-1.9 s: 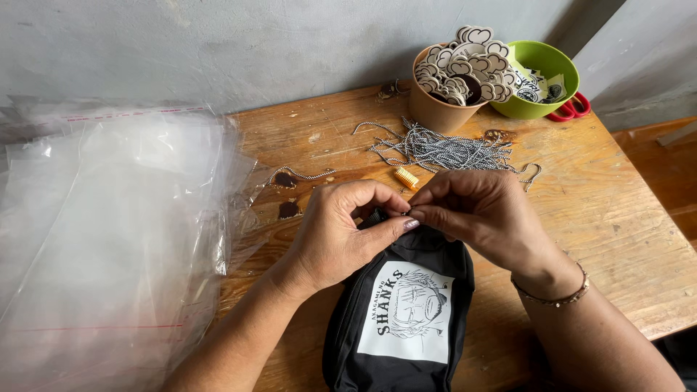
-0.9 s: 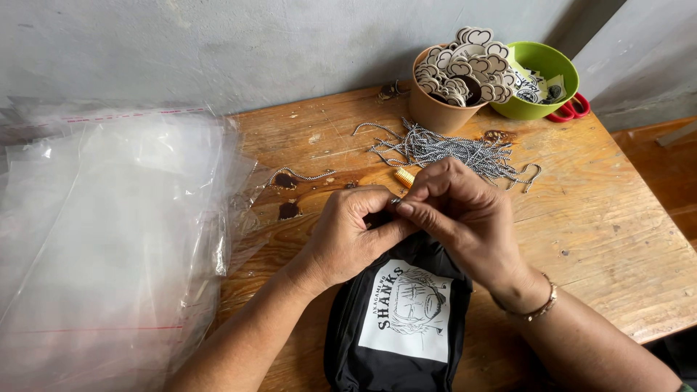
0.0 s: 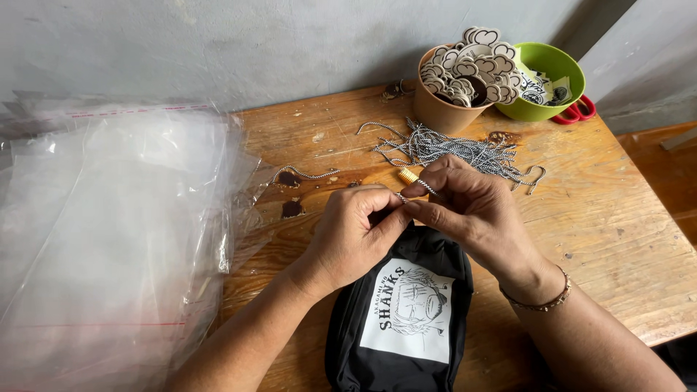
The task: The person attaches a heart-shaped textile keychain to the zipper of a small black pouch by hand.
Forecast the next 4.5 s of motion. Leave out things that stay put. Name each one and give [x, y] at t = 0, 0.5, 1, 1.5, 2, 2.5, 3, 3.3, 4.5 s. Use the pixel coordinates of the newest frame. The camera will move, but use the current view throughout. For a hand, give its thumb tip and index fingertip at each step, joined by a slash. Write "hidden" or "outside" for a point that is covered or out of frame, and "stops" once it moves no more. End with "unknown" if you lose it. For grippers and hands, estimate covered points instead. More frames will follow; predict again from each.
heart-shaped keychain with ball chain: [425, 189] [440, 220] [428, 219] [446, 264] [430, 256] [433, 219] [442, 212] [452, 208] [461, 234]
left hand: [415, 206]/[407, 223] [423, 227]/[415, 218] [397, 223]/[405, 220] [397, 222]/[400, 223] [398, 226]/[388, 232] [401, 214]/[395, 218] [419, 232]/[412, 235] [425, 232]/[415, 239] [433, 251]/[422, 250]
right hand: [405, 207]/[407, 195] [416, 189]/[415, 193] [420, 231]/[425, 235] [413, 269]/[422, 269] [410, 274]/[421, 277] [423, 230]/[425, 236] [423, 217]/[427, 225] [430, 222]/[429, 228] [433, 243]/[454, 254]

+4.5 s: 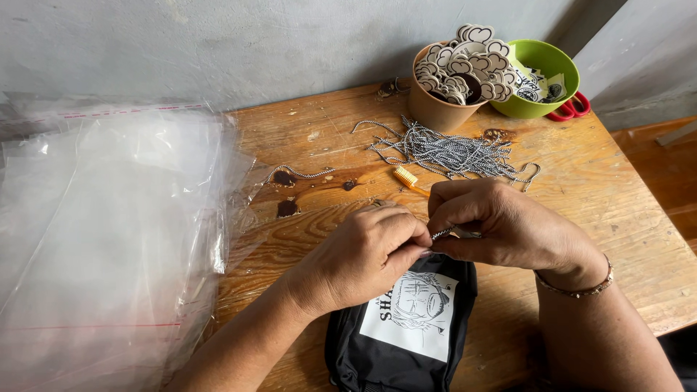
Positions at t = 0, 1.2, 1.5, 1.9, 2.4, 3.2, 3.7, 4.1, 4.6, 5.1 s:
heart-shaped keychain with ball chain: [455, 233] [434, 223] [432, 220] [432, 216] [422, 215] [404, 203] [434, 241] [429, 248] [428, 242] [428, 237]
left hand: [428, 250]/[417, 249] [414, 231]/[403, 228] [411, 231]/[405, 221] [408, 224]/[404, 214] [402, 215]/[399, 205] [391, 216]/[390, 216] [383, 218]/[380, 220] [379, 213]/[376, 216] [373, 213]/[374, 213] [373, 217]/[374, 215]
right hand: [428, 242]/[449, 253] [420, 237]/[425, 239] [419, 237]/[418, 237] [419, 232]/[418, 230] [411, 238]/[411, 228] [395, 211]/[398, 218] [386, 211]/[388, 216] [384, 210]/[383, 217] [384, 214]/[382, 215] [386, 209]/[379, 209]

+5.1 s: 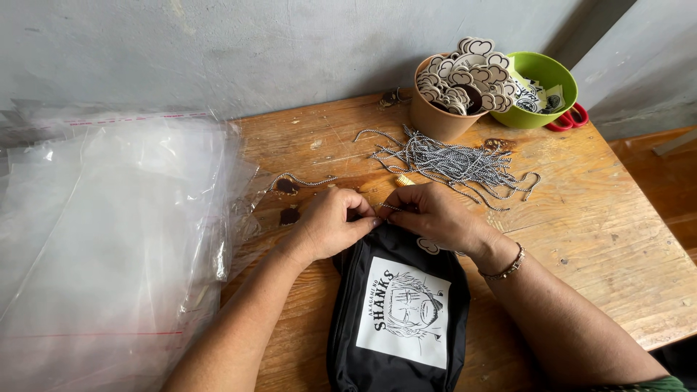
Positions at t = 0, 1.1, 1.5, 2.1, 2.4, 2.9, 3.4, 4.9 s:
heart-shaped keychain with ball chain: [429, 245] [448, 239] [415, 213] [413, 217] [413, 216] [446, 243] [402, 215] [429, 239]
left hand: [375, 224]/[375, 222] [389, 227]/[389, 223] [395, 227]/[394, 226] [395, 227]/[392, 218] [395, 225]/[390, 220] [389, 221]/[385, 214] [388, 219]/[383, 216] [385, 227]/[380, 226]
right hand: [388, 217]/[381, 217] [405, 216]/[405, 218] [404, 222]/[409, 221] [406, 226]/[406, 227] [403, 223]/[408, 225] [398, 225]/[398, 223] [393, 224]/[391, 221] [391, 220]/[379, 213]

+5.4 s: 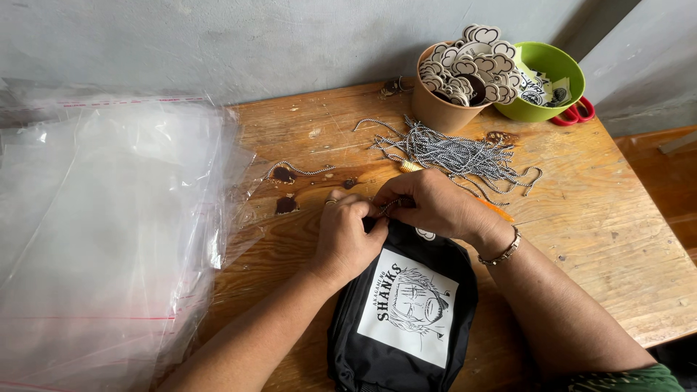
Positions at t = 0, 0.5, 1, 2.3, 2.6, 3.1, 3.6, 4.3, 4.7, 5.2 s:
heart-shaped keychain with ball chain: [425, 232] [424, 231] [425, 229] [392, 211] [438, 194] [439, 194] [426, 227] [432, 221] [446, 214] [450, 220]
left hand: [384, 220]/[379, 220] [382, 221]/[378, 222] [392, 224]/[382, 222] [383, 221]/[381, 222] [385, 223]/[380, 226] [390, 237]/[378, 231] [389, 214]/[381, 209] [387, 209]/[384, 206] [390, 208]/[388, 208] [393, 213]/[394, 207]
right hand: [390, 217]/[375, 207] [389, 219]/[374, 204] [393, 215]/[377, 199] [395, 220]/[378, 205] [390, 224]/[382, 212] [394, 215]/[388, 202] [391, 203]/[385, 192] [394, 205]/[387, 194] [406, 199]/[397, 187] [407, 198]/[405, 198]

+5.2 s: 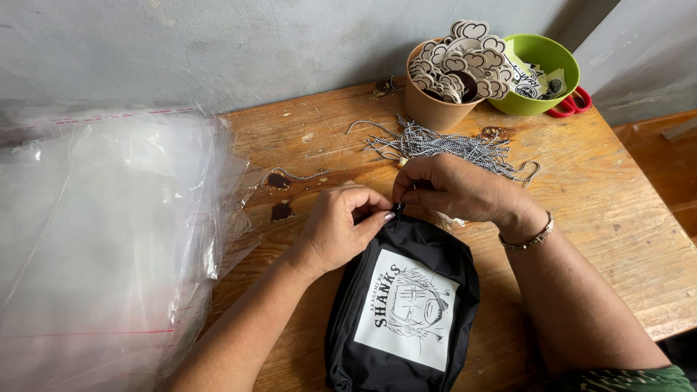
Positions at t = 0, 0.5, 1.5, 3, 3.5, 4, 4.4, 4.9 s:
heart-shaped keychain with ball chain: [445, 220] [444, 223] [452, 225] [435, 218] [446, 225] [452, 228] [429, 204] hidden
left hand: [388, 215]/[389, 209] [391, 212]/[393, 211] [399, 214]/[399, 189] [392, 214]/[393, 216] [393, 214]/[394, 215] [397, 219]/[398, 211] [401, 219]/[397, 211] [391, 212]/[389, 203]
right hand: [401, 199]/[399, 199] [401, 205]/[400, 205] [406, 213]/[399, 211] [413, 198]/[405, 204] [401, 214]/[402, 214] [409, 214]/[406, 216] [408, 218]/[409, 220] [400, 211]/[406, 217]

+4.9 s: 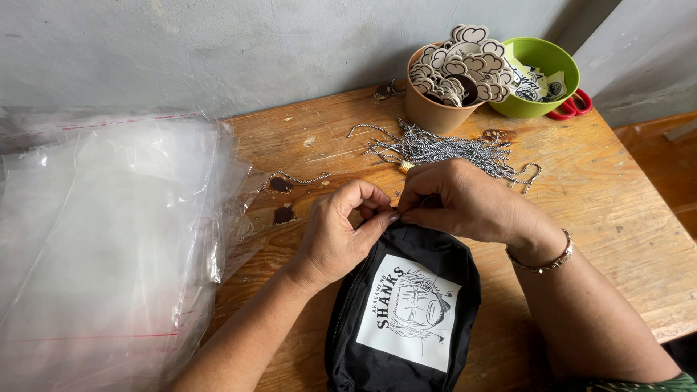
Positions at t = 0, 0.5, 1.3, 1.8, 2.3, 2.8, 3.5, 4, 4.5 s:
heart-shaped keychain with ball chain: hidden hidden [434, 234] [439, 231] [444, 231] [438, 230] [423, 223] [412, 218] [395, 220]
left hand: [392, 215]/[390, 206] [390, 216]/[388, 208] [381, 209]/[383, 214] [382, 217]/[386, 210] [387, 217]/[391, 203] [391, 218]/[388, 200] [379, 218]/[358, 193] [363, 207]/[351, 182] [365, 199]/[348, 178]
right hand: [401, 214]/[407, 220] [403, 214]/[409, 214] [389, 199]/[391, 201] [391, 212]/[393, 214] [396, 216]/[394, 213] [393, 222]/[391, 214] [389, 220]/[385, 216] [392, 204]/[389, 199] [374, 210]/[370, 206]

